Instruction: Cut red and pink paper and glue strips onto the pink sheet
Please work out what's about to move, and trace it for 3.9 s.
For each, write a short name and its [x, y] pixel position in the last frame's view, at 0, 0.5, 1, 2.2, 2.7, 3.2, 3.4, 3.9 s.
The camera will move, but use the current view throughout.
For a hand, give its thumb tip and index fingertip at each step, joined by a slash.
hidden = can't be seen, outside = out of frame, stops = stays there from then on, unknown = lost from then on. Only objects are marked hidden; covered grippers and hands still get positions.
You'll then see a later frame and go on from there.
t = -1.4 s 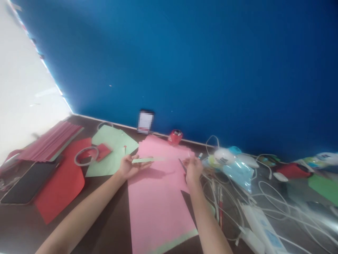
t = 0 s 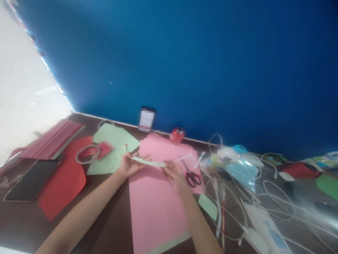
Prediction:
long light green paper strip: [149, 162] [160, 158] [154, 163] [155, 165] [155, 161] [159, 160] [161, 159] [161, 158]
left hand: [134, 157]/[133, 159] [147, 163]/[147, 160] [152, 171]/[155, 167] [149, 164]/[152, 164] [144, 160]/[146, 160] [117, 144]/[123, 143] [118, 146]/[123, 144] [150, 151]/[151, 151]
right hand: [165, 168]/[165, 162] [165, 166]/[168, 165] [158, 171]/[160, 169] [160, 169]/[162, 168] [163, 168]/[164, 167] [168, 167]/[171, 165] [170, 166]/[171, 166] [174, 166]/[175, 164]

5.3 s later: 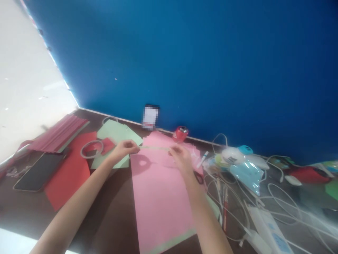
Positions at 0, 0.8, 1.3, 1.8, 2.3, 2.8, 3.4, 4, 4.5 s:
long light green paper strip: [154, 148] [151, 149] [147, 151] [147, 155] stops
left hand: [139, 149]/[136, 149] [135, 148]/[134, 148] [134, 151]/[133, 154] [132, 157]/[132, 157] stops
right hand: [170, 148]/[171, 148] [168, 150]/[169, 150] [162, 148]/[163, 148] [161, 153]/[165, 148] [161, 152]/[164, 147] stops

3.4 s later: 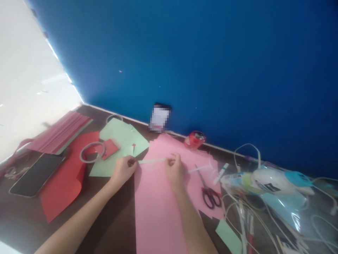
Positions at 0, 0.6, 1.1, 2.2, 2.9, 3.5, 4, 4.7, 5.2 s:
pink paper sheet with green border: [163, 207] [163, 207] [163, 207] [163, 207] [163, 207] [163, 207] [163, 207] [162, 208] [157, 201]
left hand: [135, 163]/[137, 165] [135, 163]/[137, 165] [135, 163]/[136, 165] [135, 161]/[135, 159] [135, 161]/[135, 160] [135, 161]/[135, 160] [133, 161]/[134, 161] [124, 156]/[127, 152] [138, 166]/[142, 158]
right hand: [169, 159]/[170, 154] [168, 159]/[170, 155] [168, 159]/[170, 154] [169, 159]/[171, 155] [168, 159]/[170, 155] [150, 169]/[147, 159] [158, 169]/[155, 159] [181, 179]/[179, 167] [173, 196]/[167, 183]

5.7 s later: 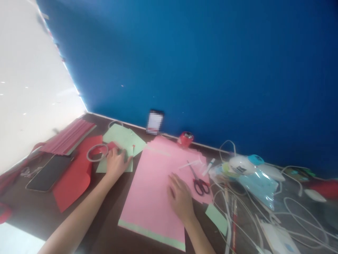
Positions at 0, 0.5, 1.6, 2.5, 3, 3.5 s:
short light green paper strip: hidden [137, 158] [152, 170] [148, 170] stops
left hand: [130, 156]/[125, 151] [139, 160]/[142, 156] [149, 174]/[149, 179] [146, 173]/[144, 180] [144, 174]/[142, 181] [141, 172]/[142, 177]
right hand: [171, 186]/[168, 176] [170, 187]/[166, 177] [158, 165]/[159, 163] [150, 173]/[146, 169] [151, 172]/[147, 170] [159, 168]/[156, 166]

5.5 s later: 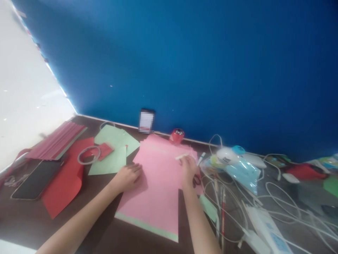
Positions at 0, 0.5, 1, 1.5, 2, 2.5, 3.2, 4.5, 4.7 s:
long light green paper strip: [154, 147] [154, 148] [144, 148] stops
short light green paper strip: hidden [176, 151] [162, 152] [162, 151] [163, 151] [163, 151] [163, 151] [167, 153] [167, 153]
left hand: [139, 176]/[143, 173] [153, 158]/[153, 159] [156, 154]/[158, 153] [157, 156]/[159, 158] [161, 153]/[162, 153] [161, 154]/[163, 153] [161, 154]/[163, 152] [160, 156]/[161, 155] [160, 156]/[161, 156]

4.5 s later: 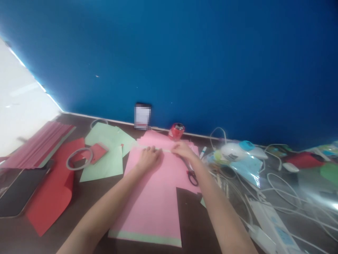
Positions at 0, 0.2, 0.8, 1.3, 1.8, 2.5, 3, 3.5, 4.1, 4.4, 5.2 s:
pink paper sheet with green border: [151, 188] [151, 188] [151, 188] [150, 188] [157, 204] stops
long light green paper strip: [142, 147] [142, 147] [142, 147] [140, 145] [139, 159] stops
short light green paper strip: [166, 150] [166, 150] [165, 150] [167, 147] [169, 155] [169, 158] [169, 157] stops
black-handled scissors: [191, 174] [191, 174] [191, 174] [191, 174] [191, 174] [190, 169] [193, 172] [188, 170] [178, 168] stops
left hand: [159, 154]/[160, 153] [159, 154]/[160, 153] [154, 154]/[156, 155] [158, 150]/[161, 141] [169, 156]/[170, 155] [166, 156]/[166, 159] stops
right hand: [172, 151]/[173, 152] [173, 152]/[173, 152] [174, 152]/[173, 152] [172, 151]/[173, 147] [170, 156]/[172, 152] [188, 165]/[187, 164] [195, 177]/[195, 178] [185, 175]/[188, 174] [176, 174]/[181, 175] [176, 173]/[180, 174] [175, 173]/[179, 173]

